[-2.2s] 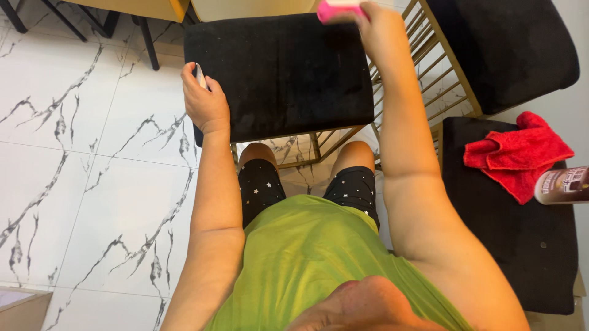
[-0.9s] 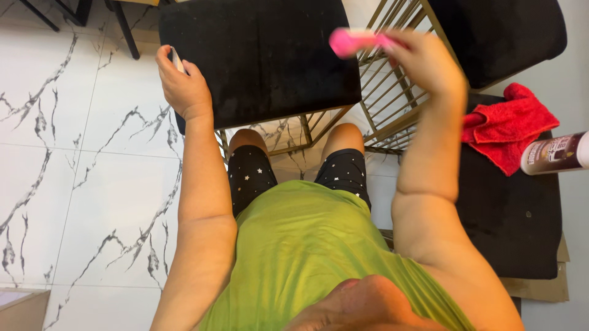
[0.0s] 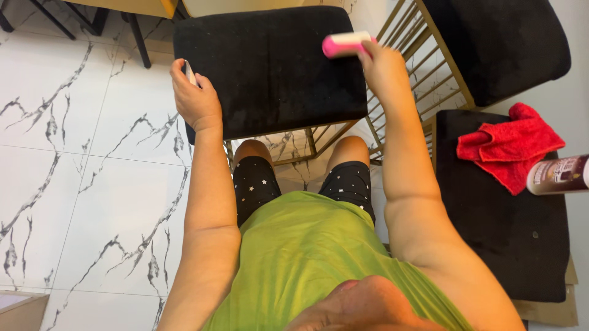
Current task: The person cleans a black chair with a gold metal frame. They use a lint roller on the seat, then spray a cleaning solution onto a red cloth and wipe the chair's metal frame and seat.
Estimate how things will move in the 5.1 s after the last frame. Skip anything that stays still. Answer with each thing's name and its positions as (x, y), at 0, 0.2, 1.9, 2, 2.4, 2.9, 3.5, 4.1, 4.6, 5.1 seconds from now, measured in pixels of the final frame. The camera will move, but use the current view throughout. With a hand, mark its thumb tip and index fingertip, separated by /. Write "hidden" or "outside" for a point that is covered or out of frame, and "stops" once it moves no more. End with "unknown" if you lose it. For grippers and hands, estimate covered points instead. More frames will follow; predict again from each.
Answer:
pink lint roller: (348, 44) (324, 5) hidden (277, 9) (329, 98) outside (263, 4) (308, 84) (227, 6) (259, 47)
small white used lint sheet: (190, 74) (189, 73) (182, 74) (180, 74) (183, 74) (187, 82) (192, 85) (192, 83) stops
left hand: (197, 76)/(180, 62) (196, 75)/(180, 62) (189, 77)/(172, 63) (188, 77)/(170, 63) (190, 77)/(172, 64) (194, 83)/(176, 70) (198, 86)/(181, 71) stops
right hand: (360, 52)/(363, 44) (340, 6)/outside unknown

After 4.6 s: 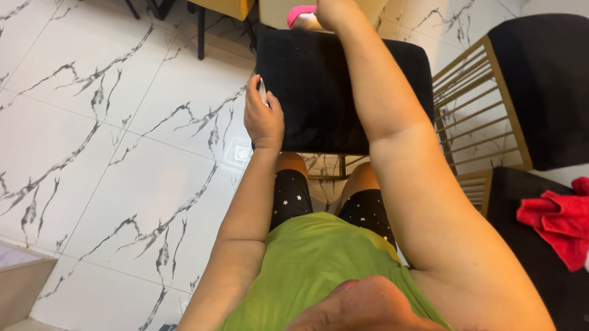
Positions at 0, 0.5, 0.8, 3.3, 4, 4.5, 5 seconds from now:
pink lint roller: (305, 17) (342, 69) (349, 61) (272, 19) (265, 32) (283, 47) (256, 46)
small white used lint sheet: (262, 92) (266, 89) (267, 89) (266, 96) (266, 97) (182, 121) (195, 126)
left hand: (269, 94)/(255, 76) (272, 92)/(261, 74) (273, 92)/(263, 75) (274, 98)/(256, 81) (274, 98)/(256, 81) (195, 119)/(172, 114) (186, 123)/(191, 119)
right hand: (320, 4)/(322, 7) (350, 86)/(354, 78) (367, 70)/(369, 62) (288, 10)/(295, 11) (279, 27)/(277, 18) (299, 32)/(289, 24) (275, 48)/(266, 44)

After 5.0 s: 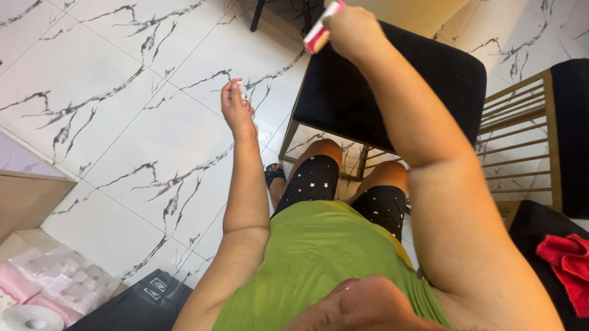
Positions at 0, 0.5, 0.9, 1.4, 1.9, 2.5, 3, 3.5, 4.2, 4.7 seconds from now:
pink lint roller: (322, 28) (326, 38) (345, 68) (310, 69) (321, 96) (404, 115) (349, 113) (331, 120) (401, 143) (338, 122)
small white used lint sheet: (242, 91) (267, 92) (248, 94) (261, 90) (269, 88) (265, 91) (273, 84) (292, 81) (252, 87) (243, 120)
left hand: (235, 86)/(240, 83) (262, 85)/(266, 82) (244, 88)/(246, 84) (257, 83)/(261, 79) (265, 81)/(269, 76) (262, 84)/(265, 78) (270, 78)/(274, 74) (290, 75)/(293, 71) (248, 80)/(250, 75) (221, 93)/(217, 84)
right hand: (340, 34)/(331, 29) (348, 42)/(342, 31) (364, 78)/(358, 70) (318, 76)/(312, 68) (341, 106)/(331, 94) (423, 131)/(413, 116) (370, 129)/(363, 114) (349, 137)/(345, 120) (418, 167)/(415, 156) (360, 141)/(351, 132)

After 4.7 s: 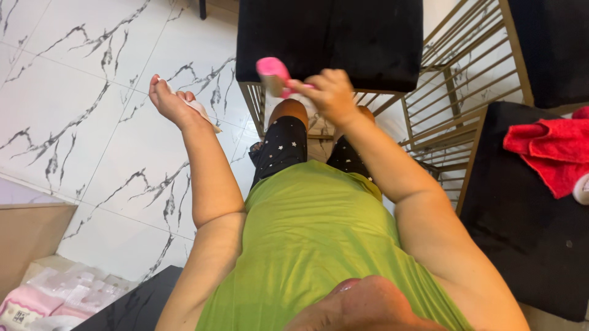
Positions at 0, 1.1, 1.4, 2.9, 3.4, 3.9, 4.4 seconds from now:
pink lint roller: (275, 77) (407, 54) (482, 28) outside (430, 86) (446, 51) outside
small white used lint sheet: (193, 106) (273, 77) hidden (320, 27) (328, 27) (304, 17) (278, 18)
left hand: (162, 84)/(156, 77) (266, 30)/(263, 24) (285, 30)/(281, 26) (328, 27)/(321, 9) (334, 26)/(329, 6) (312, 13)/outside (284, 17)/outside
right hand: (304, 90)/(289, 82) (426, 75)/(433, 56) (491, 50)/(499, 36) (444, 15)/(437, 11) (450, 103)/(447, 91) (462, 68)/(468, 52) outside

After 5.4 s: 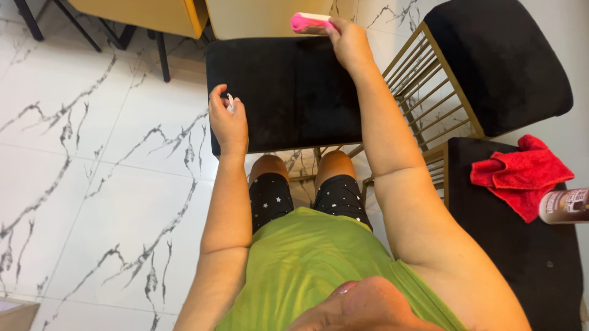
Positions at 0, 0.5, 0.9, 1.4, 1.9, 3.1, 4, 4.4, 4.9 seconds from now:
pink lint roller: (312, 23) (349, 82) (344, 25) (386, 125) (358, 29) (297, 37) (289, 39) (373, 37) (325, 34)
small white used lint sheet: (230, 103) (231, 103) (231, 103) (233, 105) (233, 105) (217, 112) (218, 114) (211, 114) (214, 111)
left hand: (238, 99)/(225, 86) (238, 100)/(226, 86) (238, 101)/(225, 87) (239, 103)/(227, 89) (238, 102)/(227, 89) (222, 108)/(211, 98) (223, 110)/(214, 100) (216, 110)/(209, 102) (218, 107)/(210, 99)
right hand: (327, 26)/(330, 19) (363, 89)/(366, 82) (357, 25)/(362, 19) (412, 120)/(414, 108) (369, 43)/(372, 23) (316, 24)/(304, 21) (310, 39)/(298, 38) (394, 40)/(384, 34) (348, 28)/(337, 23)

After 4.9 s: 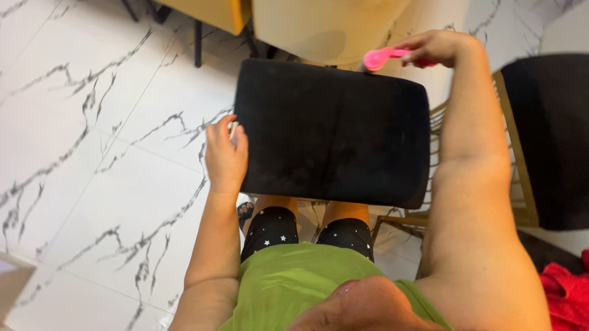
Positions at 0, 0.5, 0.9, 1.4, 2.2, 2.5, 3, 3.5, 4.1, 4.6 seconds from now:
pink lint roller: (377, 60) (262, 49) (233, 67) (260, 61) (243, 109) (240, 130) (243, 137) (280, 116) (281, 149) (232, 184)
small white used lint sheet: (234, 131) (154, 160) (129, 169) (128, 172) (134, 171) (155, 166) (183, 155) (167, 156) (160, 175) (160, 172)
left hand: (240, 128)/(233, 116) (162, 153)/(151, 142) (136, 159)/(120, 147) (135, 161)/(119, 150) (140, 162)/(128, 152) (162, 162)/(153, 153) (189, 153)/(181, 141) (175, 148)/(166, 136) (123, 151)/(148, 157) (115, 163)/(95, 149)
right hand: (405, 61)/(394, 50) (286, 45)/(274, 38) (255, 50)/(238, 41) (280, 45)/(267, 35) (254, 81)/(237, 80) (251, 108)/(237, 105) (271, 122)/(246, 114) (311, 109)/(290, 94) (319, 146)/(296, 134) (267, 186)/(243, 184)

